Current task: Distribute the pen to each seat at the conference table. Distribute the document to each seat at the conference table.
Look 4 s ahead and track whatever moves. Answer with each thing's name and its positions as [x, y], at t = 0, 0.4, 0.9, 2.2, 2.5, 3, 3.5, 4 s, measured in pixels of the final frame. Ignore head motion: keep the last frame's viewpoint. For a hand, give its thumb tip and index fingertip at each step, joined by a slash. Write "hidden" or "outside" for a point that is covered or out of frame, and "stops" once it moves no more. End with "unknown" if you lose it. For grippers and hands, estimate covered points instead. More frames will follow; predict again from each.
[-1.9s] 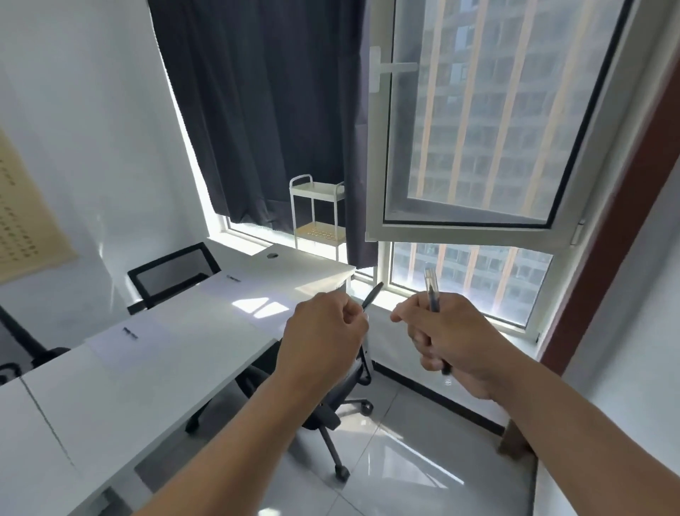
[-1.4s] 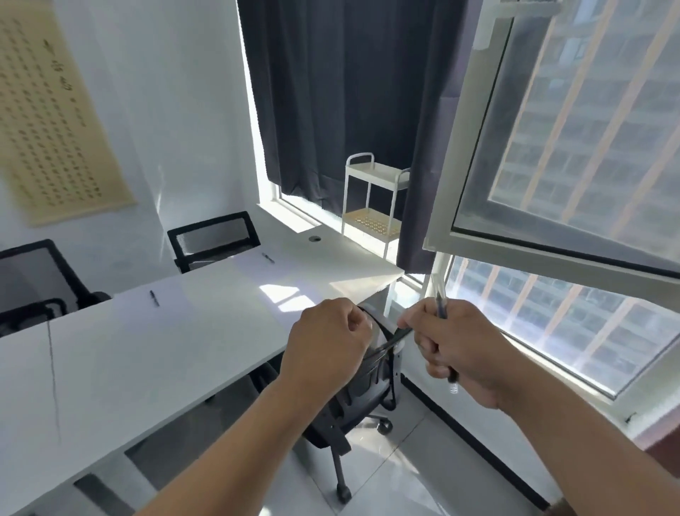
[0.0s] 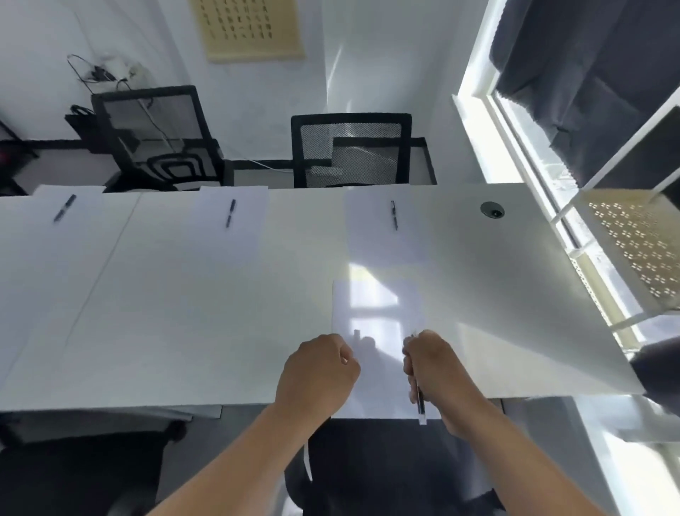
black pen with clear cap: [418, 383] [397, 362] [383, 355] [361, 369] [361, 369] hidden hidden hidden
left hand: [347, 357]/[352, 360] [340, 369]/[344, 373] [323, 364]/[327, 367] [281, 330]/[278, 306] [241, 288]/[235, 240] outside unknown
right hand: [412, 346]/[410, 355] [398, 346]/[405, 359] [388, 346]/[389, 347] [345, 321]/[366, 302] [281, 297]/[318, 238] outside/[27, 202] unknown

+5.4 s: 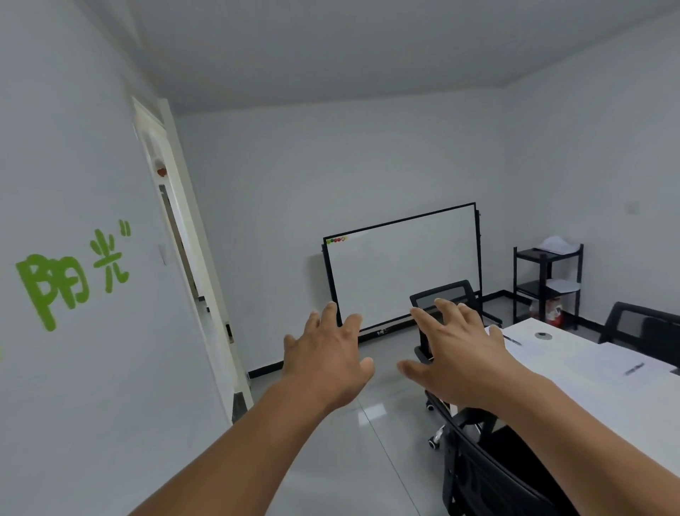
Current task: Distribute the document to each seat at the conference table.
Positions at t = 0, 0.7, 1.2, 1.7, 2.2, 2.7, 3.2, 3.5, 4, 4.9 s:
left hand: [369, 357]/[356, 316] [310, 280]/[308, 257] [323, 244]/[320, 228] [338, 234]/[337, 221] [367, 226]/[369, 215] [402, 214]/[406, 205] [425, 210]/[430, 202] [445, 211]/[451, 204] [486, 209]/[491, 203] [537, 215]/[541, 213]
right hand: [396, 359]/[412, 303] [328, 279]/[345, 251] [334, 240]/[344, 222] [343, 231]/[354, 217] [373, 224]/[383, 213] [407, 214]/[418, 205] [428, 210]/[439, 202] [448, 210]/[461, 203] [490, 204]/[502, 197] [540, 211]/[552, 207]

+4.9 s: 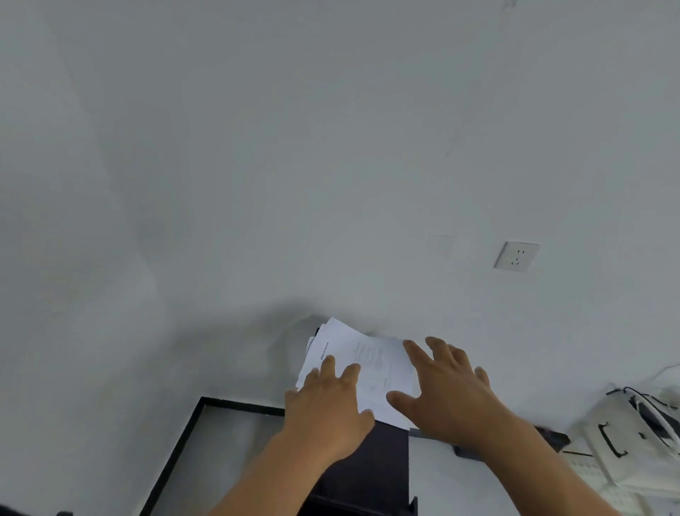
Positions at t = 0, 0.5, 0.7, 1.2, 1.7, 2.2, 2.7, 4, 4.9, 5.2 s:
stack of printed documents: [367, 367] [367, 367] [367, 367] [367, 367] [363, 366] [363, 373] [363, 369] [336, 260] outside hidden
left hand: [372, 404]/[357, 358] [362, 356]/[339, 344] [357, 362]/[334, 356] [359, 381]/[336, 384] [356, 390]/[344, 401] [348, 383]/[347, 391] [351, 385]/[342, 388] [327, 279]/[323, 280] unknown
right hand: [390, 388]/[408, 336] [367, 340]/[364, 315] [359, 345]/[351, 322] [362, 353]/[349, 335] [364, 345]/[357, 330] [356, 355]/[355, 349] [360, 356]/[357, 349] [303, 233]/[291, 229] [560, 296]/[624, 263] unknown

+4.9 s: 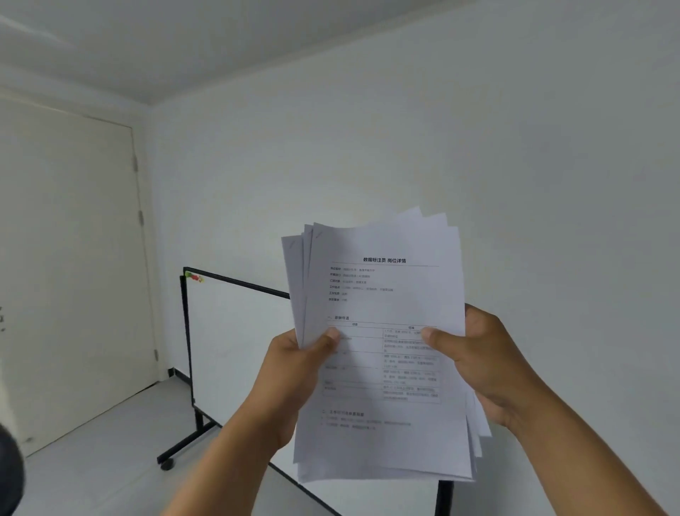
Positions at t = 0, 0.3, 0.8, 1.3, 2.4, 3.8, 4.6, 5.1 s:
stack of printed documents: [382, 349] [197, 356] outside [9, 358] outside outside outside outside
left hand: [335, 331]/[347, 337] [148, 349]/[165, 346] outside outside outside outside outside outside
right hand: [426, 330]/[418, 312] [254, 331]/[254, 314] [7, 374]/[11, 361] [58, 325]/[55, 318] [12, 289]/[8, 282] outside outside outside

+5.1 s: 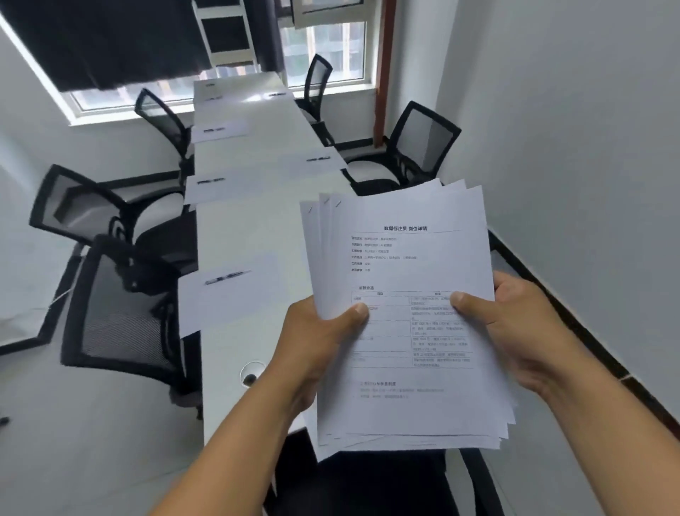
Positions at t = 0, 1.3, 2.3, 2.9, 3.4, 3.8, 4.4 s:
stack of printed documents: [406, 317] [295, 457] [278, 455] [288, 444] [289, 429] [274, 403] [222, 360]
stapled printed document: hidden [375, 404] [390, 362] [382, 367] [419, 386] stops
left hand: [366, 308]/[364, 304] [278, 433]/[282, 423] [235, 449]/[241, 437] [245, 439]/[251, 426] [245, 426]/[251, 411] [226, 400]/[235, 385] [155, 352]/[169, 333]
right hand: [455, 298]/[449, 284] [377, 376]/[376, 377] [390, 339]/[393, 339] [387, 347]/[397, 348] [342, 332]/[348, 339] [303, 347]/[306, 351] [267, 309]/[263, 297]

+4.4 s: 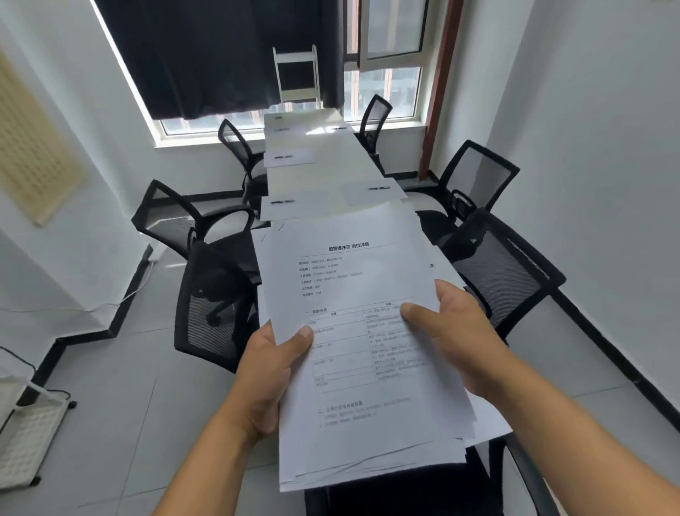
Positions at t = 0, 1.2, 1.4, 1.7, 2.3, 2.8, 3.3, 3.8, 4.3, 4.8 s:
stack of printed documents: [363, 346] outside outside outside outside [1, 176] [106, 200] [192, 220] [253, 249] [273, 264]
left hand: [308, 333]/[316, 318] outside outside outside outside outside [92, 174]/[103, 175] [183, 202]/[190, 205] [259, 226]/[267, 230] [285, 240]/[291, 248]
right hand: [406, 306]/[400, 296] [36, 362]/[10, 326] outside outside outside [52, 157]/[51, 149] [137, 192]/[141, 189] [213, 229]/[217, 219] [271, 258]/[277, 263] [293, 286]/[289, 292]

